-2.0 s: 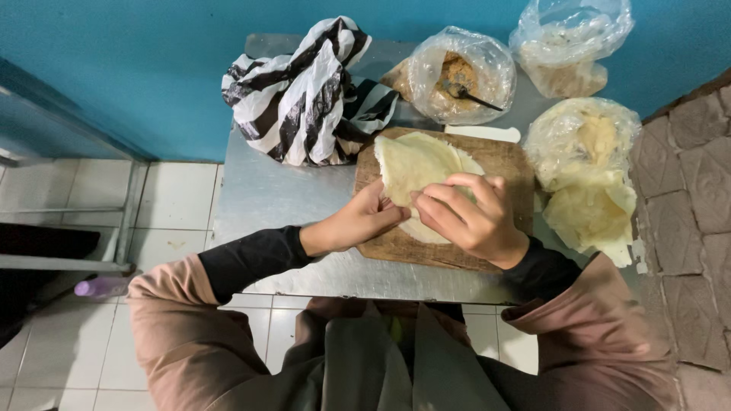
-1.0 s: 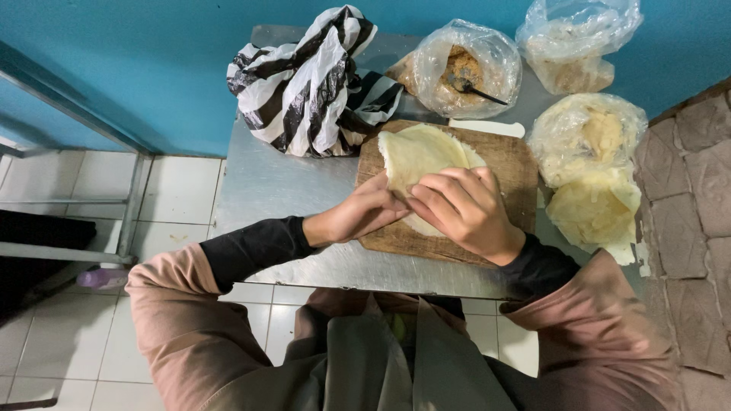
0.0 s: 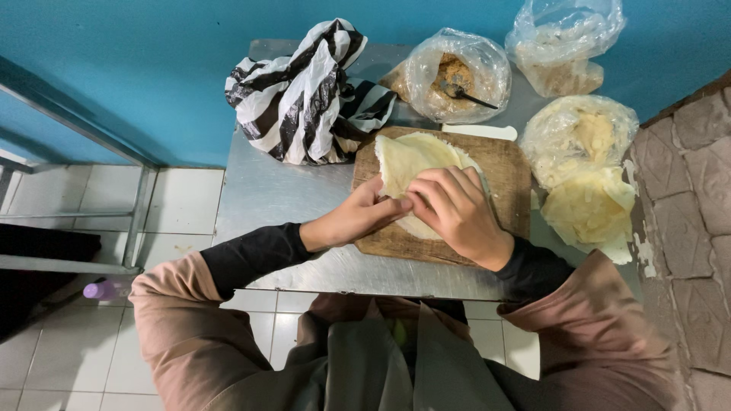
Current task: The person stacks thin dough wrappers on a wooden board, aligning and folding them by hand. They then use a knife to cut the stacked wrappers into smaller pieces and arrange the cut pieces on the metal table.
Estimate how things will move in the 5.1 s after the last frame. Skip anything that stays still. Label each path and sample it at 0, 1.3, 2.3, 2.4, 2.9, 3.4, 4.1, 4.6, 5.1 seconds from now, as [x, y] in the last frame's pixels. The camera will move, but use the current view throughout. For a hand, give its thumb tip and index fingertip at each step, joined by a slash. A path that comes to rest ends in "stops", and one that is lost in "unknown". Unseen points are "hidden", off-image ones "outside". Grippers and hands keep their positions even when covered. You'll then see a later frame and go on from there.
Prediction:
stack of thin dough wrappers: [411, 168] [420, 182] [441, 183] [438, 203] [322, 121] [354, 130] [352, 127] [359, 131] [407, 174]
thin round dough wrapper: hidden [416, 173] [516, 92] [539, 80] [497, 153] [438, 197] [435, 194] [438, 188] [459, 187]
left hand: [403, 202]/[412, 190] [407, 185]/[416, 194] [408, 211]/[422, 219] [406, 222]/[422, 222] [294, 138]/[308, 119] [325, 134]/[338, 118] [323, 133]/[337, 119] [331, 135]/[344, 119] [378, 180]/[394, 180]
right hand: [412, 199]/[413, 188] [430, 156]/[433, 154] [533, 18]/[538, 16] [554, 3]/[557, 2] [485, 112]/[486, 100] [429, 147]/[428, 139] [433, 160]/[428, 146] [408, 222]/[414, 195] [468, 164]/[438, 161]

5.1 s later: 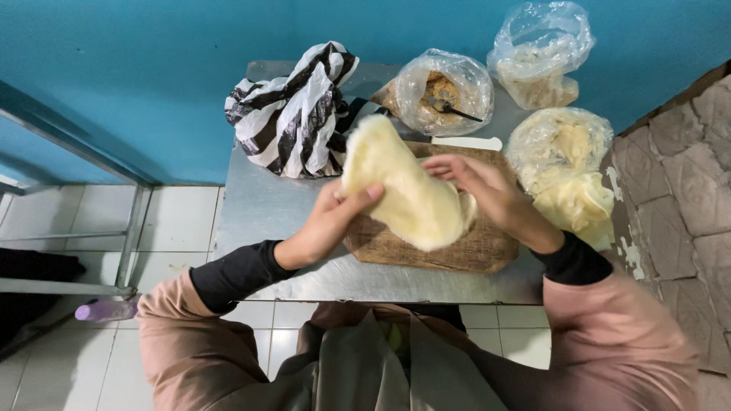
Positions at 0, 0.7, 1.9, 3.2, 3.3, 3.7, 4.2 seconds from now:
stack of thin dough wrappers: [400, 185] [391, 165] [389, 176] [390, 184] [389, 184] [393, 185] [397, 188]
left hand: [373, 192]/[387, 191] [360, 175]/[378, 160] [358, 173]/[396, 170] [387, 208]/[396, 187] [386, 209]/[396, 188] [395, 206]/[401, 194] [386, 193]/[398, 216]
right hand: [457, 174]/[429, 172] [424, 160]/[413, 152] [388, 232]/[388, 215] [393, 220]/[399, 198] [394, 217]/[398, 199] [408, 194]/[411, 181] [397, 194]/[401, 178]

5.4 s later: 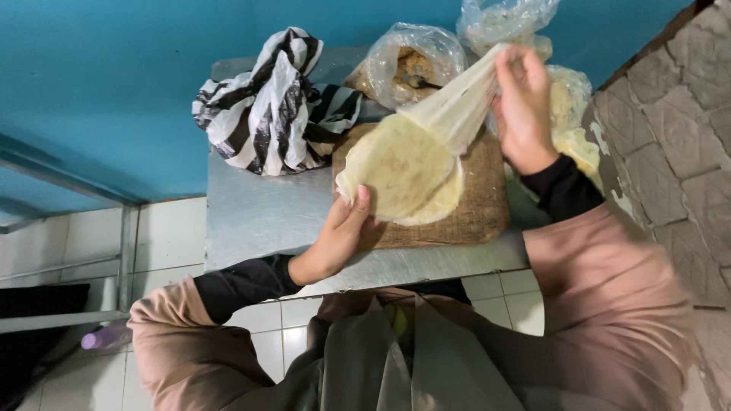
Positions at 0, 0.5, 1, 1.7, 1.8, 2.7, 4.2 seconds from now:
stack of thin dough wrappers: [397, 169] [375, 168] [328, 140] [341, 134] [345, 136] [417, 184] [391, 152]
thin round dough wrapper: [459, 103] [478, 86] [498, 68] [426, 177] [426, 177] hidden [415, 195]
left hand: [362, 189]/[378, 202] [342, 188]/[358, 202] [298, 162]/[313, 142] [312, 157]/[335, 152] [317, 155]/[338, 161] [376, 178]/[403, 184] [357, 164]/[378, 139]

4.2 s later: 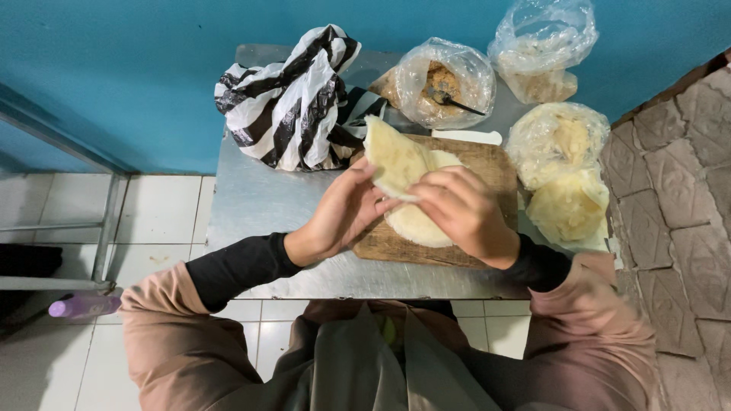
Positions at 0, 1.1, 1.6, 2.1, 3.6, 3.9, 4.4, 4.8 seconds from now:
stack of thin dough wrappers: [405, 163] [427, 184] [452, 206] [445, 179] [405, 195] [408, 191] [399, 187] [410, 212]
left hand: [370, 169]/[394, 148] [402, 200]/[378, 150] [407, 217]/[426, 185] [402, 232]/[414, 167] [392, 200]/[402, 191] [388, 189]/[403, 181] [398, 196]/[356, 136] [395, 215]/[394, 202]
right hand: [415, 201]/[416, 184] [452, 184]/[441, 180] [481, 157]/[469, 153] [493, 131]/[481, 125] [419, 222]/[425, 214] [428, 206]/[429, 197] [416, 208]/[419, 198] [425, 205]/[423, 191]

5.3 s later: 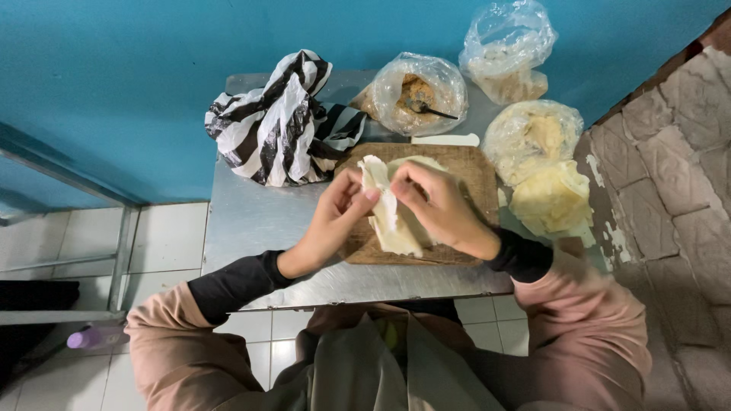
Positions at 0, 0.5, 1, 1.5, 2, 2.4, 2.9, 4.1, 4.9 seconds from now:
stack of thin dough wrappers: [388, 210] [398, 215] [385, 193] [392, 185] [364, 205] [373, 214] [388, 210] [398, 231] [391, 204]
thin round dough wrapper: hidden [387, 181] [405, 165] [415, 168] [397, 203] [394, 198] [405, 172] [402, 203] [415, 178]
left hand: [371, 194]/[373, 193] [378, 204]/[372, 202] [372, 225]/[364, 220] [363, 190]/[376, 186] [353, 180]/[372, 180] [367, 203]/[371, 213] [365, 203]/[367, 217] [375, 227]/[373, 228] [379, 206]/[361, 202]
right hand: [393, 185]/[399, 190] [398, 167]/[406, 164] [423, 142]/[417, 145] [414, 143]/[412, 140] [410, 167]/[394, 175] [392, 178]/[388, 186] [421, 142]/[418, 146] [392, 211]/[385, 193] [425, 170]/[430, 161]

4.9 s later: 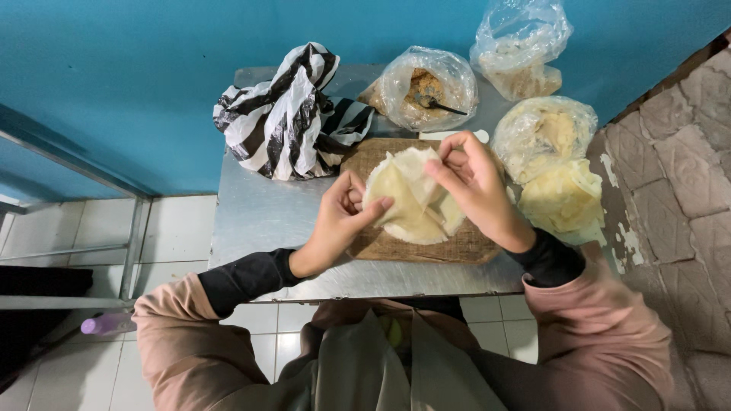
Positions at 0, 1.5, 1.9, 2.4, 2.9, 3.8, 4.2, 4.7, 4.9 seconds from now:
stack of thin dough wrappers: [397, 200] [398, 199] [406, 210] [377, 185] [331, 208] [344, 207] [359, 195] [393, 214] [405, 199]
thin round dough wrapper: [423, 175] [453, 158] [461, 173] [485, 126] [503, 126] [423, 193] [421, 193] [437, 206] [437, 206]
left hand: [385, 202]/[368, 198] [380, 209]/[386, 199] [387, 213]/[380, 203] [341, 179]/[336, 175] [313, 171]/[306, 163] [331, 173]/[327, 167] [338, 165]/[344, 160] [385, 184]/[396, 183] [395, 175]/[406, 170]
right hand: [433, 166]/[437, 157] [469, 120]/[466, 133] [467, 136]/[464, 138] [521, 72]/[523, 90] [478, 81]/[487, 86] [387, 213]/[404, 199] [405, 237]/[402, 202] [429, 169]/[405, 153] [429, 165]/[415, 160]

